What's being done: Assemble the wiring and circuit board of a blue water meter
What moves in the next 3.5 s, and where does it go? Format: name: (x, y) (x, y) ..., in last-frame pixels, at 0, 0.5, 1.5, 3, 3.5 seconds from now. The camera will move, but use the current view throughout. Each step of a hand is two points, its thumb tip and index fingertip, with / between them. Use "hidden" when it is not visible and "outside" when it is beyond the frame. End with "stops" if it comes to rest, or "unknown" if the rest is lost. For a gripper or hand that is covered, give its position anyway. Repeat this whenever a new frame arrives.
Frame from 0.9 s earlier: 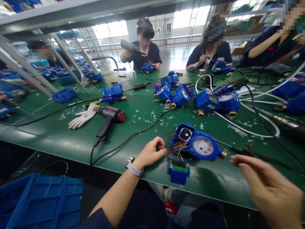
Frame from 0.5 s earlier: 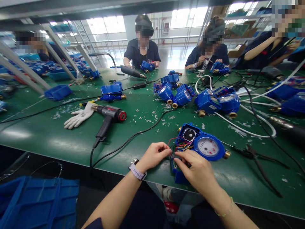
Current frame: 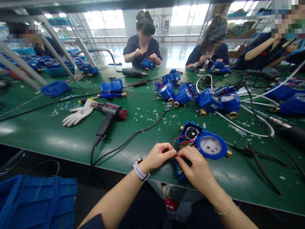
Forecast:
circuit board in blue housing: (181, 172) (185, 173) (186, 175) (195, 172) (186, 169)
left hand: (179, 152)/(173, 156) (185, 160)/(180, 142) (183, 161)/(175, 135) (184, 161)/(182, 152) (190, 182)/(192, 163)
right hand: (180, 155)/(180, 161) (185, 155)/(182, 157) (190, 155)/(189, 162) (196, 176)/(205, 157) (232, 179)/(228, 166)

